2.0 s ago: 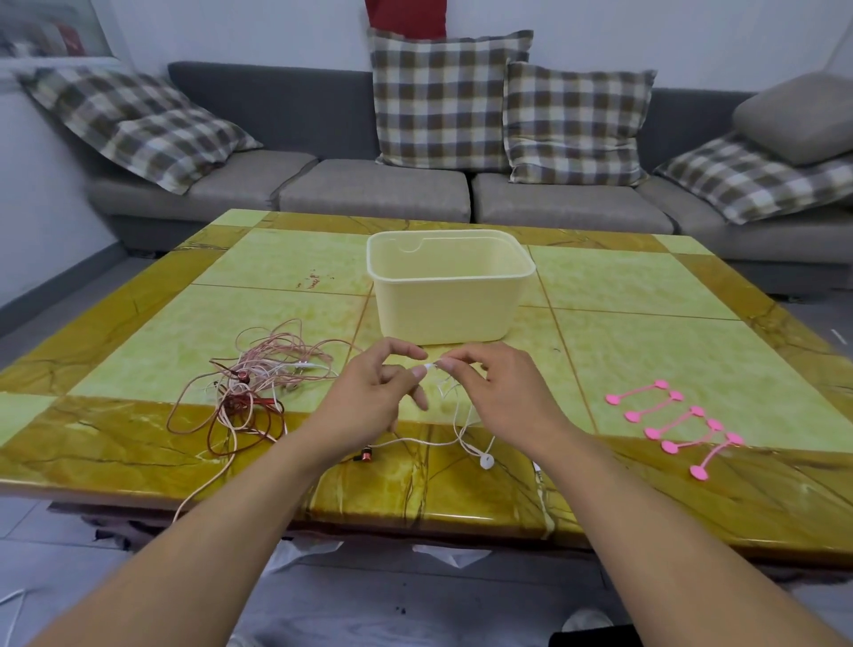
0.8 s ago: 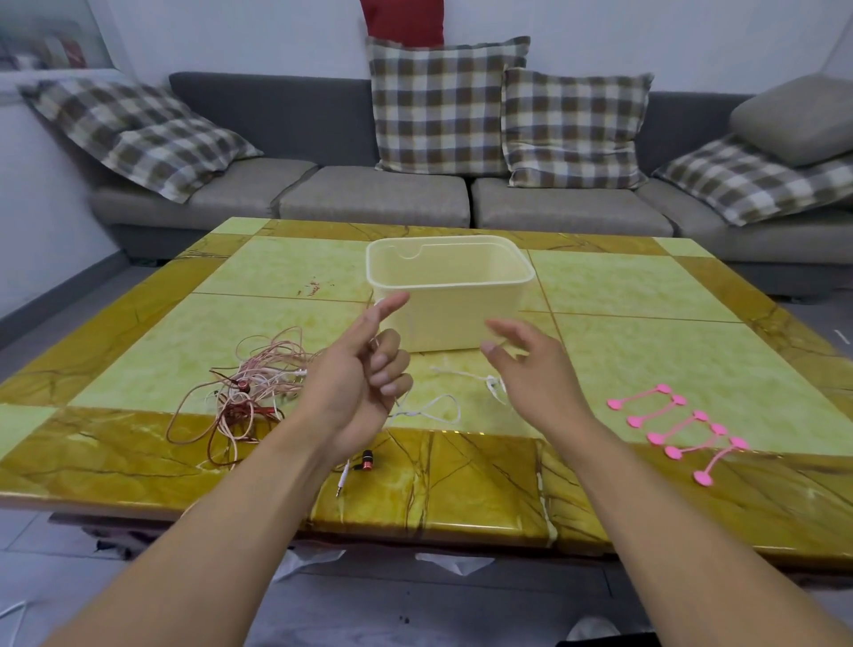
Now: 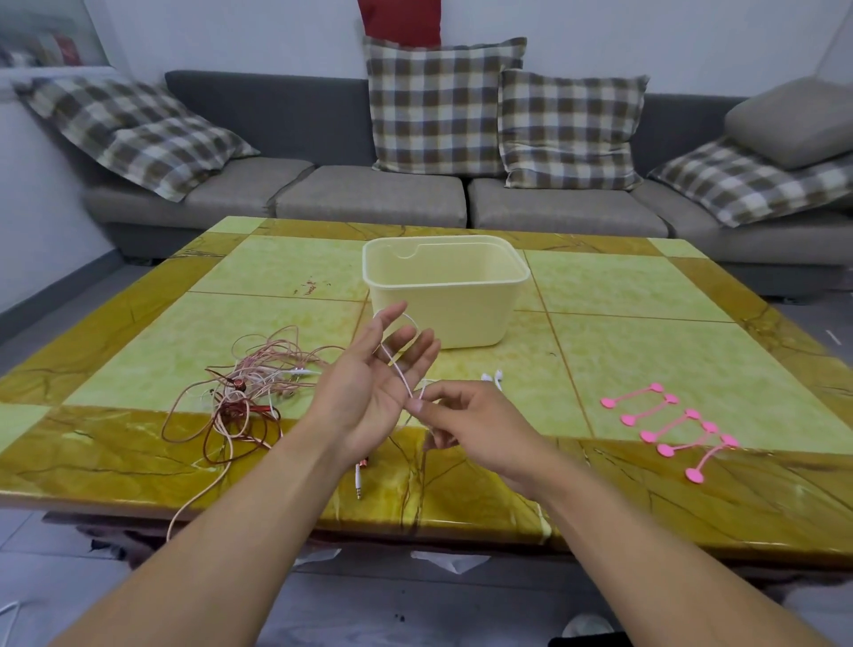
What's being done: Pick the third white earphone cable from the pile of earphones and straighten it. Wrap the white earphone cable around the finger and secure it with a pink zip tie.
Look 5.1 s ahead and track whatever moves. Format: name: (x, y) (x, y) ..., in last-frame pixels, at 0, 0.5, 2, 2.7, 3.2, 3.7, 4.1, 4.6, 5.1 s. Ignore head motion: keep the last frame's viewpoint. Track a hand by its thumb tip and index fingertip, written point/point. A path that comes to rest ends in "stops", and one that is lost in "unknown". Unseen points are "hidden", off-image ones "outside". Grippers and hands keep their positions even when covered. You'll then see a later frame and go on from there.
white earphones: (413, 387) (462, 377) (461, 386) (437, 398) (441, 417) (475, 411) (463, 392) (471, 411) (449, 431)
left hand: (383, 316)/(410, 301) (350, 352)/(372, 340) (442, 361)/(454, 380) (389, 314)/(417, 300) (404, 398)/(432, 363) (464, 384)/(460, 410) (439, 366)/(422, 390) (459, 369)/(417, 405) (418, 333)/(458, 321)
right hand: (408, 400)/(405, 406) (591, 337)/(591, 345) (490, 374)/(457, 340) (449, 381)/(442, 405) (449, 384)/(448, 413) (482, 351)/(478, 367) (453, 381)/(454, 395) (445, 389)/(449, 404) (454, 395)/(445, 419)

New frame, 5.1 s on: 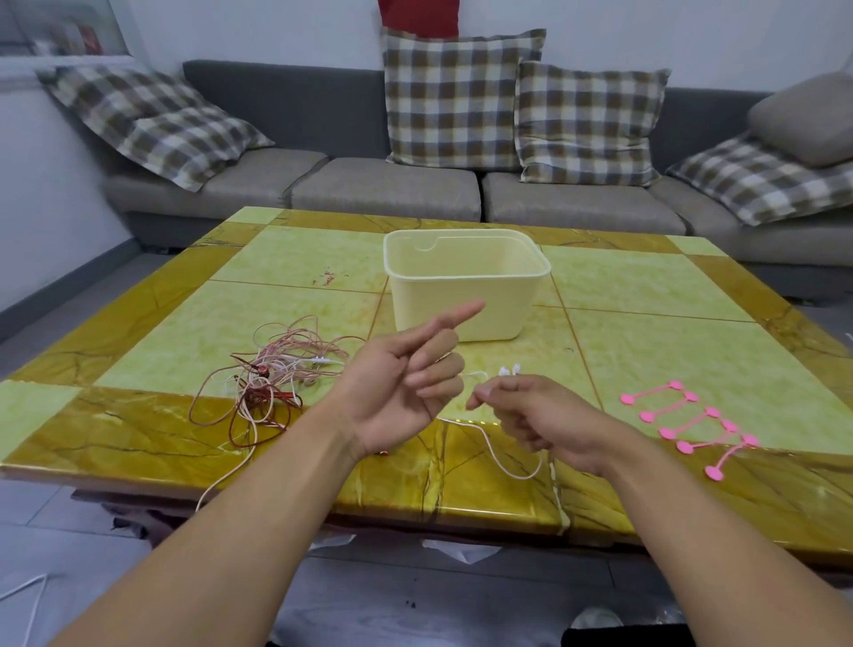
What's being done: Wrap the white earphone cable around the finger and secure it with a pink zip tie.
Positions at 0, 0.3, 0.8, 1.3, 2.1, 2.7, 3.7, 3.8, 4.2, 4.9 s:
white earphones: (473, 420) (441, 394) (476, 390) (460, 391) (484, 398) (448, 397) (443, 403) (461, 394) (504, 365) (431, 368)
left hand: (445, 323)/(486, 312) (426, 353)/(422, 315) (467, 365)/(502, 412) (458, 339)/(480, 321) (496, 373)/(498, 423) (422, 330)/(446, 317) (431, 320)/(447, 293) (456, 338)/(484, 350) (490, 362)/(435, 402) (411, 295)/(446, 286)
right hand: (477, 385)/(467, 409) (447, 419)/(437, 437) (494, 355)/(500, 377) (483, 411)/(463, 430) (498, 359)/(496, 372) (450, 416)/(435, 430) (452, 415)/(449, 445) (465, 394)/(480, 425) (512, 355)/(520, 384) (478, 453)/(455, 468)

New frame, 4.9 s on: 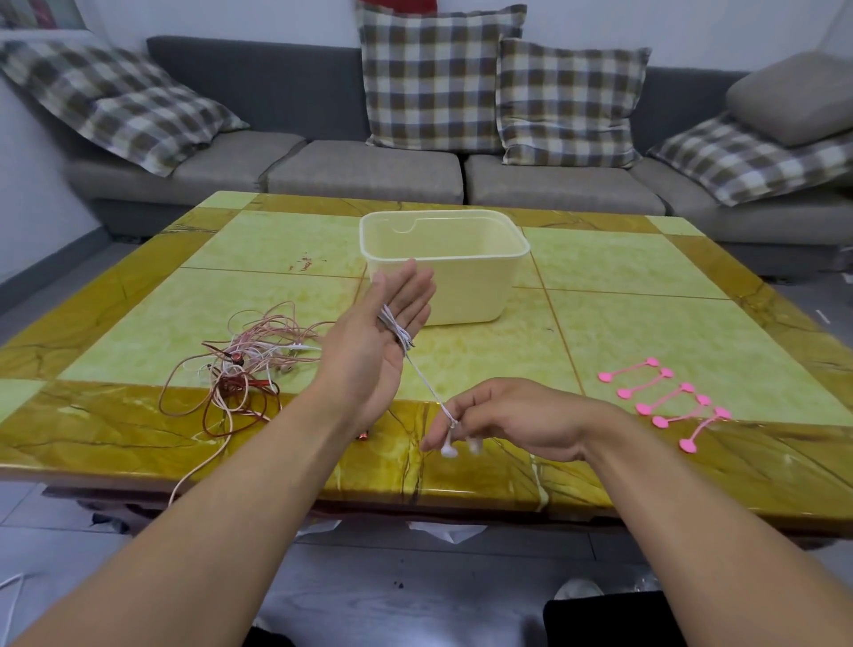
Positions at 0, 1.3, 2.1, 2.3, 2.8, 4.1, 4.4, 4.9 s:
white earphones: (407, 350) (432, 415) (447, 389) (452, 396) (470, 386) (546, 385) (559, 377) (572, 379)
pink cable tie: (704, 426) (704, 426) (704, 426) (704, 426) (704, 426) hidden (702, 427) (714, 440)
left hand: (384, 275)/(420, 266) (456, 338)/(433, 434) (439, 354)/(449, 353) (450, 363)/(456, 369) (467, 361)/(465, 359) (539, 382)/(525, 416) (559, 377)/(559, 415) (573, 379)/(566, 415)
right hand: (455, 434)/(432, 449) (443, 392)/(454, 405) (457, 372)/(458, 368) (465, 383)/(460, 378) (486, 370)/(477, 365) (617, 371)/(613, 366) (698, 414)/(718, 428) (731, 424)/(747, 449)

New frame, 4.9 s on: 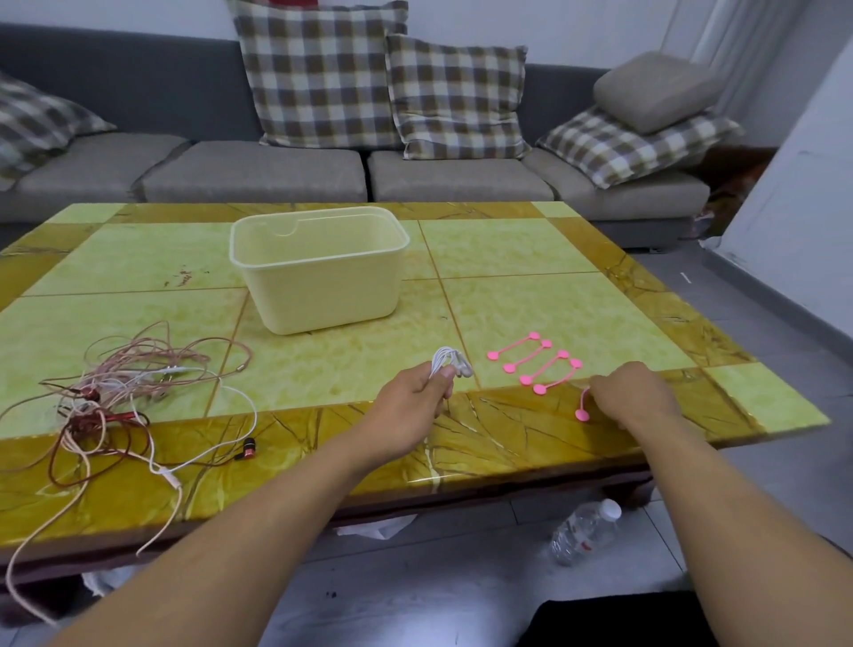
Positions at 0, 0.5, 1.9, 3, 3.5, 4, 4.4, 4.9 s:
white earphones: (448, 363) (434, 360) (386, 350) (393, 375) (416, 406) (404, 404) (373, 379) (361, 331)
pink cable tie: (585, 398) (602, 415) (374, 366) (367, 368) (381, 388) (381, 373) (358, 346) (330, 323)
left hand: (450, 363)/(446, 398) (436, 359)/(426, 392) (376, 336)/(408, 359) (389, 356)/(397, 374) (410, 398)/(409, 404) (395, 388)/(390, 396) (375, 346)/(363, 360) (352, 324)/(363, 324)
right hand: (596, 381)/(610, 401) (613, 386)/(608, 396) (390, 375)/(377, 364) (415, 365)/(397, 373) (417, 395)/(414, 376) (397, 377)/(402, 364) (372, 344)/(376, 343) (363, 353)/(354, 347)

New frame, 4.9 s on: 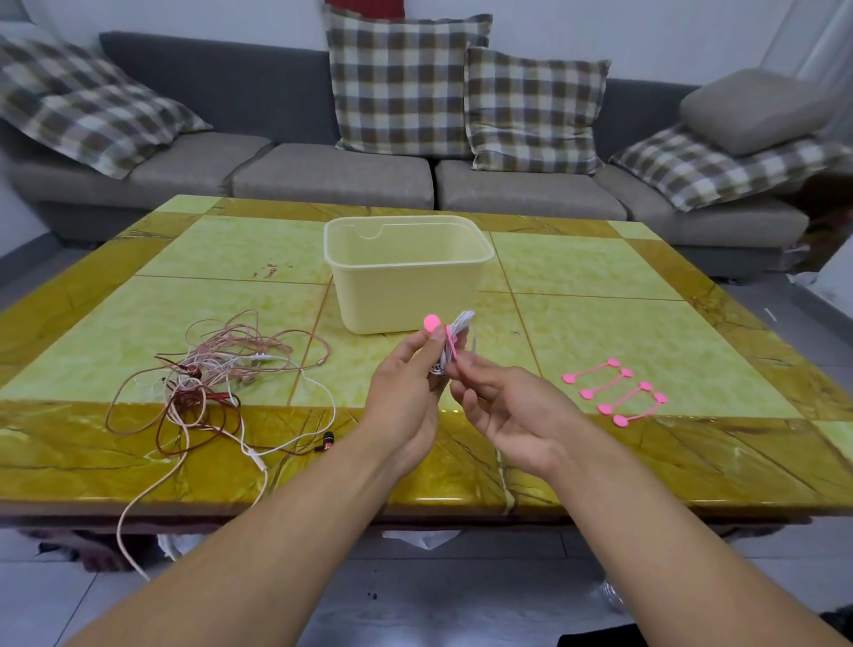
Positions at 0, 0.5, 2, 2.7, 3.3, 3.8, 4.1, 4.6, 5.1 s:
white earphones: (452, 340) (469, 342) (455, 408) (444, 407) (455, 414) (443, 438) (443, 439) (442, 440) (444, 390)
pink cable tie: (443, 332) (448, 328) (453, 379) (450, 383) (457, 387) (447, 401) (446, 402) (448, 400) (455, 383)
left hand: (443, 333)/(453, 334) (452, 332)/(471, 332) (448, 381)/(455, 381) (450, 378)/(458, 376) (452, 393)/(462, 391) (451, 427)/(461, 399) (451, 431)/(455, 401) (453, 430)/(456, 397) (452, 410)/(441, 354)
right hand: (453, 363)/(444, 356) (470, 351)/(455, 324) (451, 381)/(458, 372) (457, 392)/(451, 379) (452, 386)/(465, 381) (443, 401)/(443, 399) (445, 402)/(431, 389) (444, 400)/(438, 396) (454, 379)/(452, 383)

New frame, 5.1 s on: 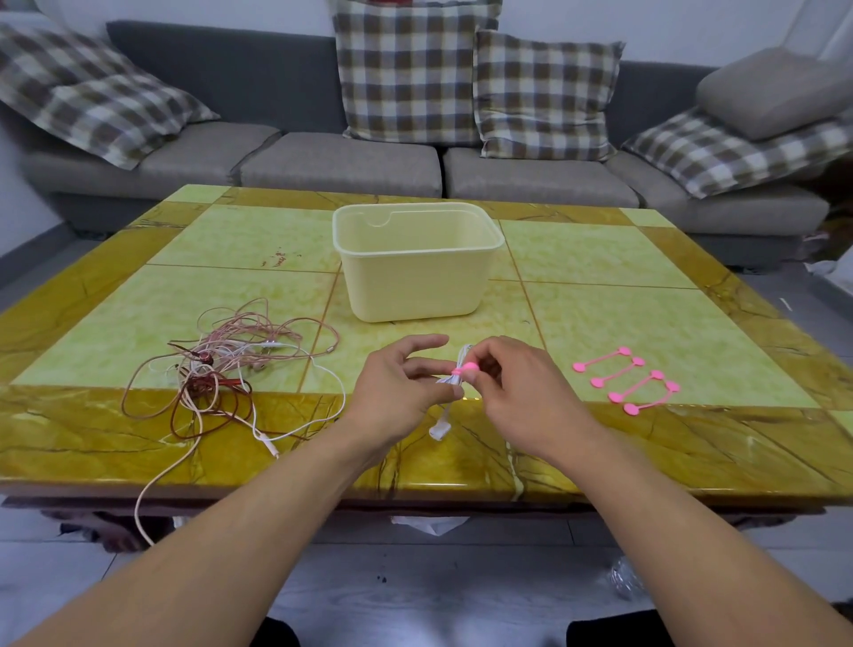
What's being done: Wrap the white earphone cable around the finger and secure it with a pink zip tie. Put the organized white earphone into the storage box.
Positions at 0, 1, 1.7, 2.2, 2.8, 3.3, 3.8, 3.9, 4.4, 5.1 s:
white earphones: (454, 376) (461, 369) (431, 332) (493, 308) (485, 274) (423, 310) (405, 321) (405, 321) hidden hidden
pink cable tie: (465, 370) (470, 370) (436, 340) (462, 320) (495, 296) (428, 305) (412, 317) (412, 317) hidden hidden
cream plastic storage box: (417, 260) (417, 260) (417, 260) (417, 260) (433, 295) (456, 315) (456, 299) (454, 288) (445, 273) (421, 255)
left hand: (462, 397)/(451, 341) (451, 378)/(447, 349) (417, 343)/(399, 330) (394, 248)/(409, 288) (388, 355)/(398, 365) (396, 377)/(410, 394) (400, 355)/(415, 374) (401, 336)/(417, 359) (394, 296)/(404, 313) (249, 345)/(245, 309)
right hand: (464, 366)/(462, 370) (475, 359)/(472, 353) (446, 338)/(439, 370) (481, 309)/(479, 322) (471, 296)/(477, 295) (435, 316)/(429, 312) (437, 310)/(426, 287) (455, 297)/(433, 277) (438, 289)/(439, 294) (314, 375)/(335, 363)

